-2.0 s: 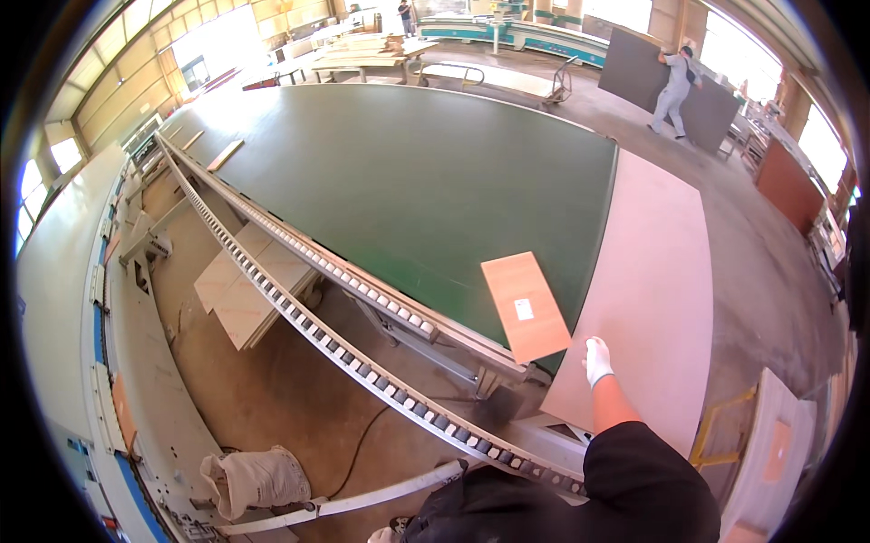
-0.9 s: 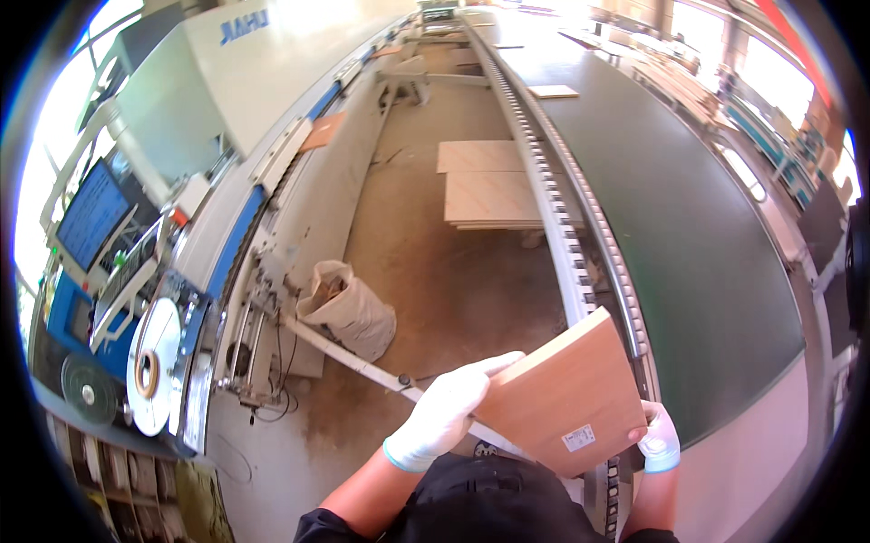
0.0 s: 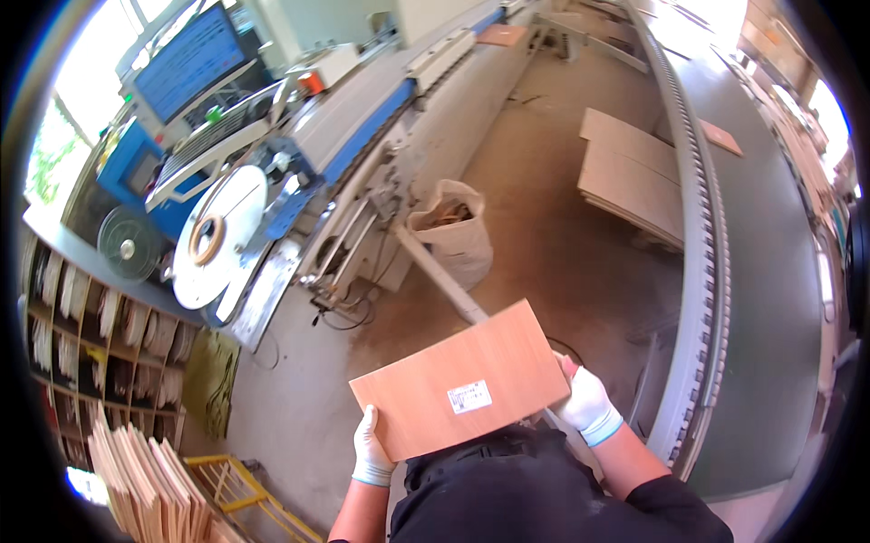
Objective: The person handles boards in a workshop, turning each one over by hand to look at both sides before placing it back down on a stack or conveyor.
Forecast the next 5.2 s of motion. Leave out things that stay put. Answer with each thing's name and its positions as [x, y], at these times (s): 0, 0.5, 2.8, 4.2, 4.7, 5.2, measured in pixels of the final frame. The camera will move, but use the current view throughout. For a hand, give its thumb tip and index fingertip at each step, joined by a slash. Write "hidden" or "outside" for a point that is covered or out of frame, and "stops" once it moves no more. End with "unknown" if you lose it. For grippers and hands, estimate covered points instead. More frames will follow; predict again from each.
rectangular wooden board with label: [459, 383] [268, 335] [517, 64] stops
rectangular drilled wooden board with label: [720, 137] [720, 137] [720, 137] [720, 137] [720, 137] [714, 487]
left hand: [370, 403]/[388, 392] [301, 380]/[300, 374] [414, 385]/[414, 384] [483, 416]/[482, 411] [515, 416]/[506, 412] [537, 426]/[529, 421]
right hand: [565, 353]/[536, 346] [490, 353]/[467, 354] [638, 442]/[636, 432] [708, 474]/[713, 477] [679, 513]/[682, 514] [696, 509]/[691, 506]

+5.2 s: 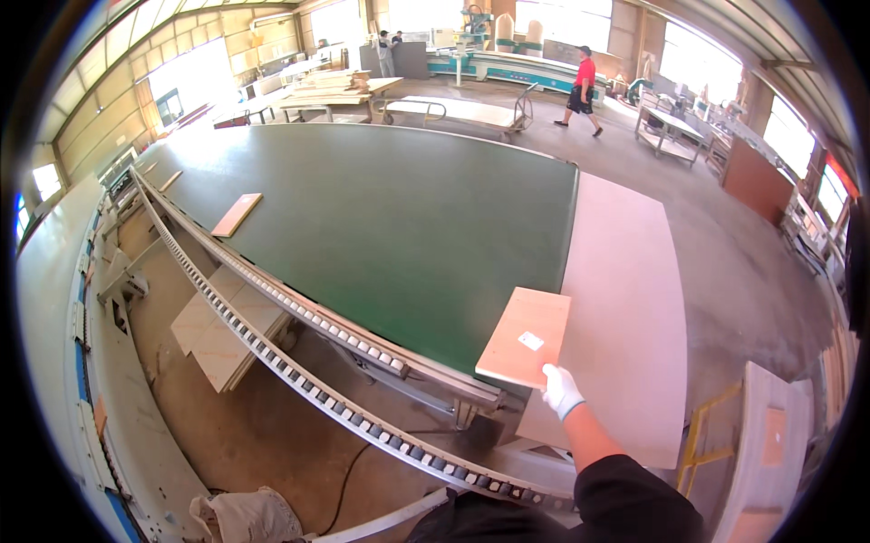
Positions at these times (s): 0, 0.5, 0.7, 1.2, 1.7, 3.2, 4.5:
rectangular drilled wooden board with label: [525, 337] [374, 418] [372, 480] outside hidden outside [91, 405]
drilled wooden board with label near one end: [237, 214] [237, 214] [237, 214] [237, 214] [237, 214] [237, 214] [524, 330]
left hand: outside [268, 509]/[246, 475] [285, 534]/[289, 507] outside unknown
right hand: [546, 361]/[542, 365] [473, 427]/[460, 405] [423, 459]/[419, 444] [306, 532]/[289, 523] outside [430, 535]/[431, 530] [553, 370]/[555, 367]

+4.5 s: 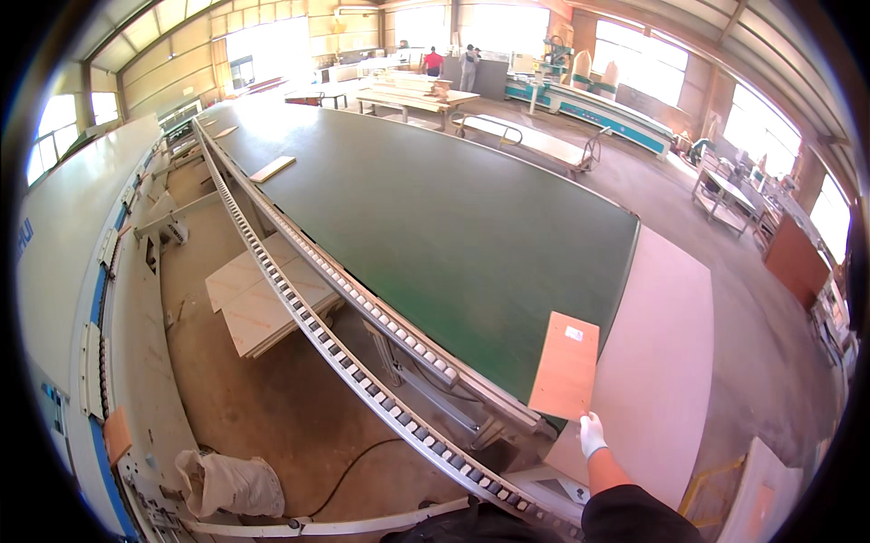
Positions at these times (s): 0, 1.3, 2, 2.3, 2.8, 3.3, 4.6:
drilled wooden board with label near one end: [565, 367] [297, 499] [264, 502] [235, 497] outside hidden hidden
left hand: outside [271, 529]/[289, 504] [241, 533]/[246, 511] outside/[235, 532] outside unknown
right hand: [584, 410]/[585, 408] [413, 504]/[381, 485] [347, 510]/[332, 481] [236, 501]/[234, 441] outside outside outside

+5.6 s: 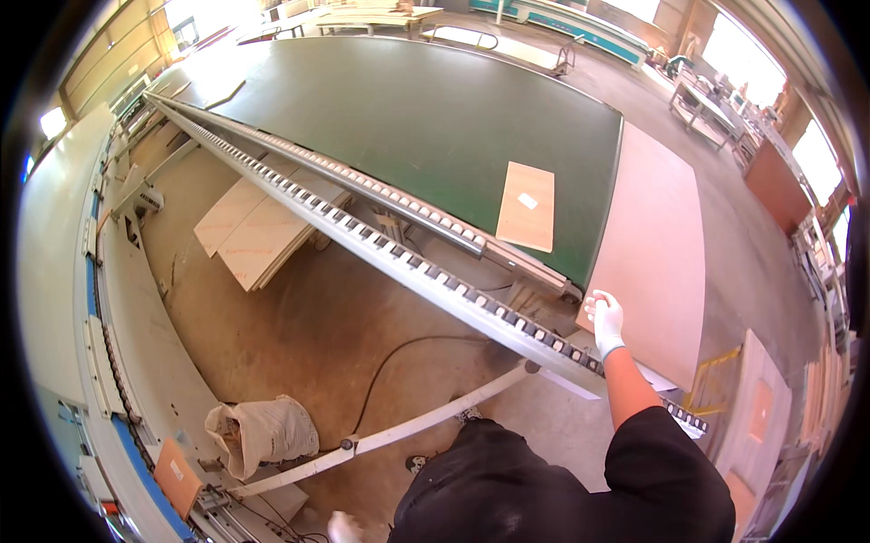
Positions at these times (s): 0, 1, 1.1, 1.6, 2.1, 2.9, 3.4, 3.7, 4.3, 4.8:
rectangular drilled wooden board with label: [526, 206] [598, 237] [601, 230] [416, 188] [302, 462] [251, 521] outside hidden hidden hidden
left hand: [338, 514]/[348, 511] [414, 461]/[415, 459] [404, 444]/[407, 443] [449, 374]/[416, 331] [340, 533]/[317, 498] outside outside outside outside outside
right hand: [598, 293]/[593, 289] [613, 258]/[609, 261] [615, 246]/[609, 249] [487, 273]/[458, 254] [350, 345]/[331, 343] [306, 460]/[308, 469] outside [308, 525]/[313, 525] [404, 433]/[403, 433] [457, 419]/[455, 420]

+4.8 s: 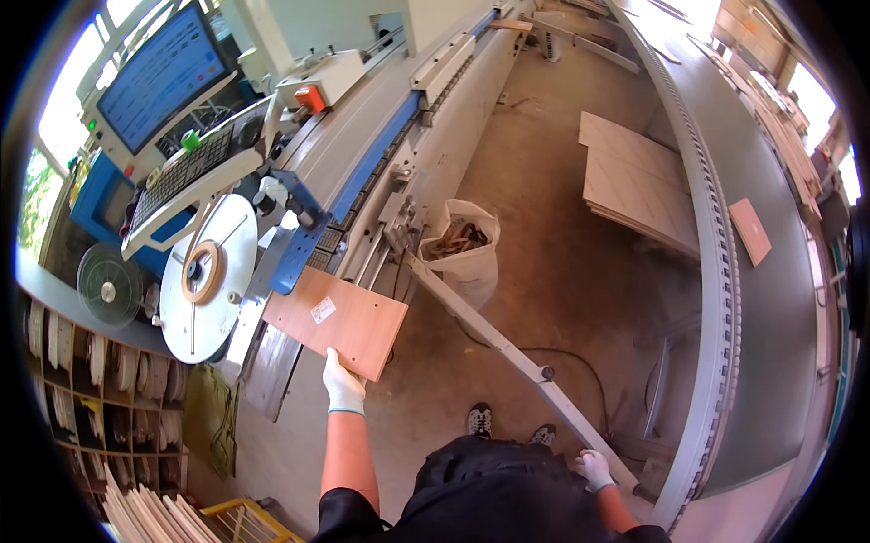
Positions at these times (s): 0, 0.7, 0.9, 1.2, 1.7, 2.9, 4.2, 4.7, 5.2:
rectangular drilled wooden board with label: [336, 319] [377, 248] [394, 227] [533, 78] stops
square grooved wooden board with label: [749, 231] [749, 231] [749, 231] [749, 231] [749, 231] [749, 231] [751, 440] [592, 456] [344, 449]
left hand: [328, 344]/[340, 336] [355, 267]/[372, 261] [361, 257]/[377, 255] [459, 379]/[462, 392] [478, 370]/[476, 373] [534, 455]/[531, 455] [675, 415]/[673, 407] [525, 442]/[528, 430] [374, 439]/[371, 431]
right hand: [583, 451]/[579, 449] [594, 475]/[591, 471] [595, 481]/[591, 478] [648, 469]/[650, 459] [720, 465]/[718, 459] [695, 513]/[692, 508] [748, 423]/[740, 397] [625, 394]/[621, 376] [591, 420]/[587, 405]

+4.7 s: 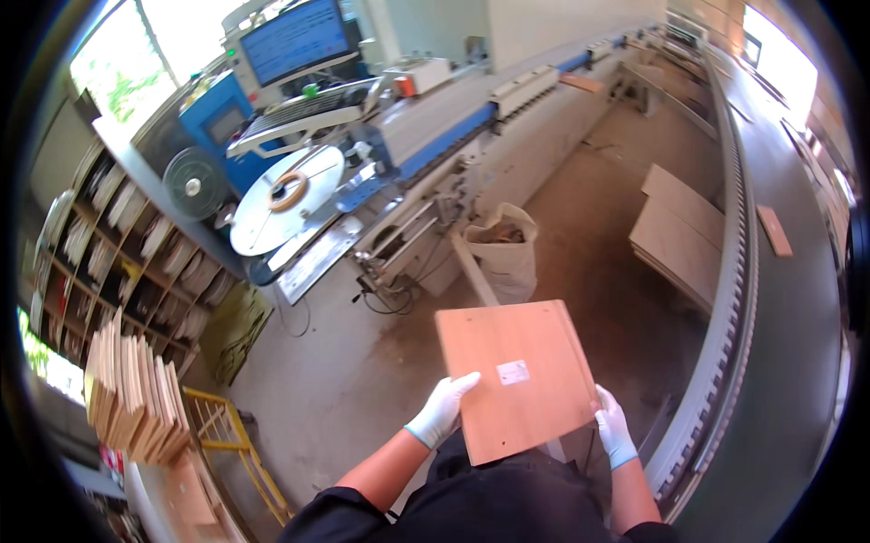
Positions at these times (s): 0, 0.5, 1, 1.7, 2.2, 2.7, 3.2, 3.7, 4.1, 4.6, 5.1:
square grooved wooden board with label: [517, 377] [341, 294] [337, 264] [369, 225] [421, 202] [470, 190] [623, 208] stops
square drilled wooden board with label: [774, 231] [774, 231] [774, 231] [774, 231] [774, 231] [774, 231] [774, 231] [774, 231] [774, 231] outside [695, 539]
left hand: [478, 373]/[487, 373] [366, 333]/[366, 328] [366, 295]/[375, 293] [395, 258]/[414, 264] [439, 221]/[452, 232] [418, 231]/[434, 236] [519, 400]/[517, 399] [498, 389]/[493, 388] [509, 435]/[503, 436] [502, 438]/[499, 434] [651, 438]/[653, 436]
right hand: [595, 400]/[598, 384] [556, 415]/[558, 402] [559, 431]/[561, 426] [556, 450]/[555, 448] [536, 503]/[533, 498] [599, 518]/[605, 510] outside outside outside outside outside

